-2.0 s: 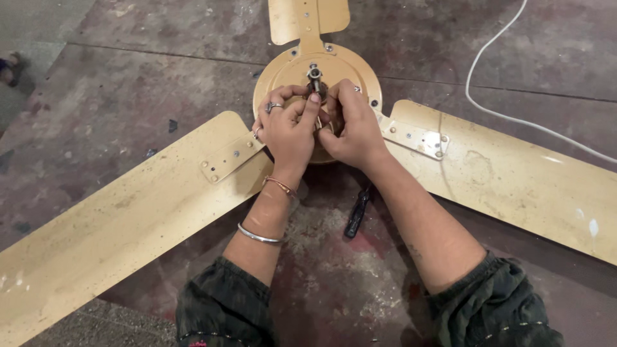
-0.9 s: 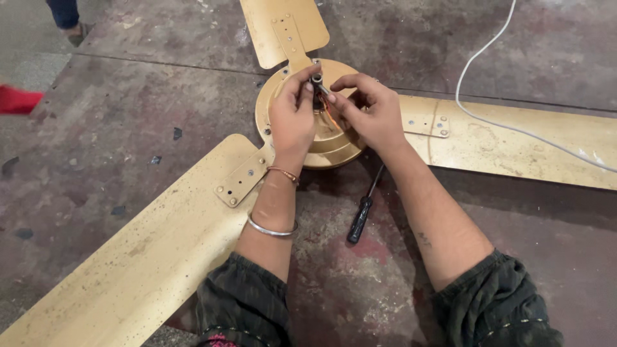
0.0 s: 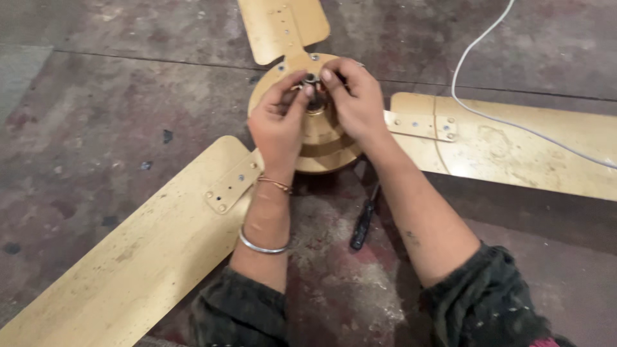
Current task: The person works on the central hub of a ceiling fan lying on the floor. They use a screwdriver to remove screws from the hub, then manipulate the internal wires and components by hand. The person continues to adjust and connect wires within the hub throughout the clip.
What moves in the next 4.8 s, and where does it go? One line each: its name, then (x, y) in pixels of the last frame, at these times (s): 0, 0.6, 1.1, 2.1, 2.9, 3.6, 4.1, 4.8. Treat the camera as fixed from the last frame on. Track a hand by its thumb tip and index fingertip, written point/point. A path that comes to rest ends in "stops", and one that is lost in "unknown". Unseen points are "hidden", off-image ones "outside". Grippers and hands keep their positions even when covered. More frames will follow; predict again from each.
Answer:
right hand: (325, 72)/(324, 72) (316, 80)/(323, 71) (322, 73)/(322, 70) (317, 81)/(323, 72) (317, 79)/(323, 73) (317, 74)/(325, 67) (314, 75)/(318, 69) (315, 82)/(325, 70)

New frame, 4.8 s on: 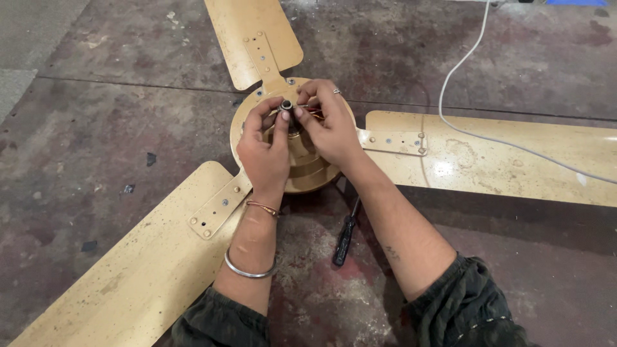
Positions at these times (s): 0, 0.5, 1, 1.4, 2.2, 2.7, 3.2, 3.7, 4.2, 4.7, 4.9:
left hand: (285, 112)/(277, 100) (284, 114)/(278, 100) (283, 113)/(277, 100) (283, 112)/(277, 99) (282, 112)/(270, 89) (284, 113)/(273, 95) (284, 111)/(280, 103) stops

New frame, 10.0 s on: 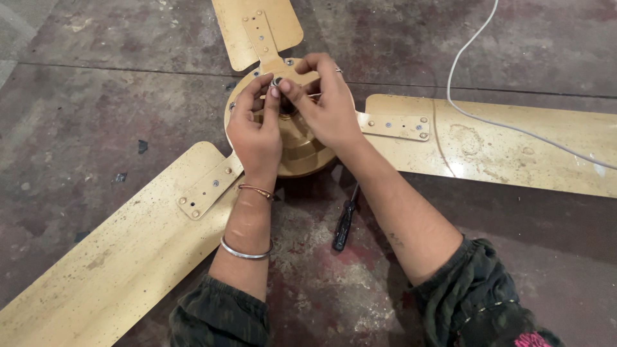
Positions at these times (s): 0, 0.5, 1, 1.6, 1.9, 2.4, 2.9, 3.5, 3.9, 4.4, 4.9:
left hand: (274, 90)/(268, 76) (274, 90)/(268, 77) (273, 91)/(267, 77) (276, 91)/(269, 77) (277, 91)/(268, 76) (277, 89)/(270, 77) (275, 89)/(271, 75) (274, 88)/(274, 90) (274, 87)/(275, 97) (275, 90)/(277, 75) (276, 85)/(275, 86)
right hand: (289, 87)/(302, 79) (291, 89)/(303, 83) (290, 80)/(298, 84) (295, 85)/(300, 79) (295, 83)/(301, 81) (296, 92)/(302, 81) (297, 81)/(301, 86) (296, 76)/(310, 81) (299, 93)/(299, 83) (304, 76)/(308, 92) (299, 89)/(303, 77)

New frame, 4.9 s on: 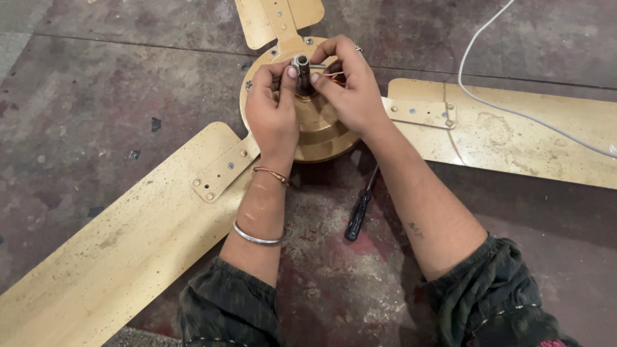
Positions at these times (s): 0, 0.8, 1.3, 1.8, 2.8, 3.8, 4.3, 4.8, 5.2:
left hand: (292, 69)/(291, 70) (292, 71)/(289, 53) (293, 72)/(291, 56) (294, 72)/(289, 56) (290, 72)/(290, 58) (292, 73)/(291, 57) (293, 73)/(292, 60) (293, 73)/(290, 65) (293, 74)/(290, 56)
right hand: (315, 73)/(320, 61) (312, 65)/(318, 54) (316, 56)/(319, 59) (313, 67)/(322, 59) (311, 64)/(316, 69) (312, 71)/(321, 66) (319, 62)/(325, 56) (311, 73)/(321, 73) (313, 66)/(318, 73)

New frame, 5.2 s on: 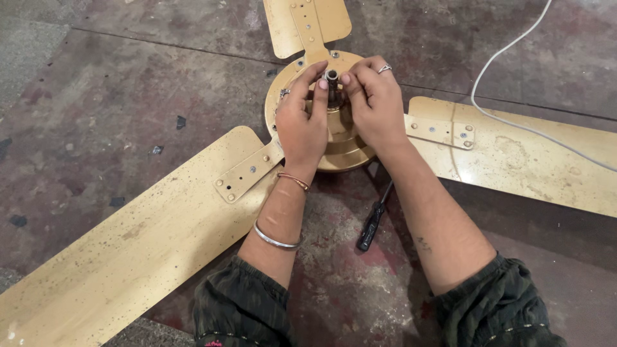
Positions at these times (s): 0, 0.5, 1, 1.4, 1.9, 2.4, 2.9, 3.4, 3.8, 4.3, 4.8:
right hand: (343, 75)/(347, 82) (344, 71)/(348, 76) (344, 79)/(352, 70) (340, 81)/(350, 72) (335, 80)/(348, 70) (339, 83)/(349, 66) (340, 71)/(350, 67) (340, 74)/(343, 76) (337, 77)/(350, 69) (337, 79)/(347, 77) (341, 76)/(350, 71)

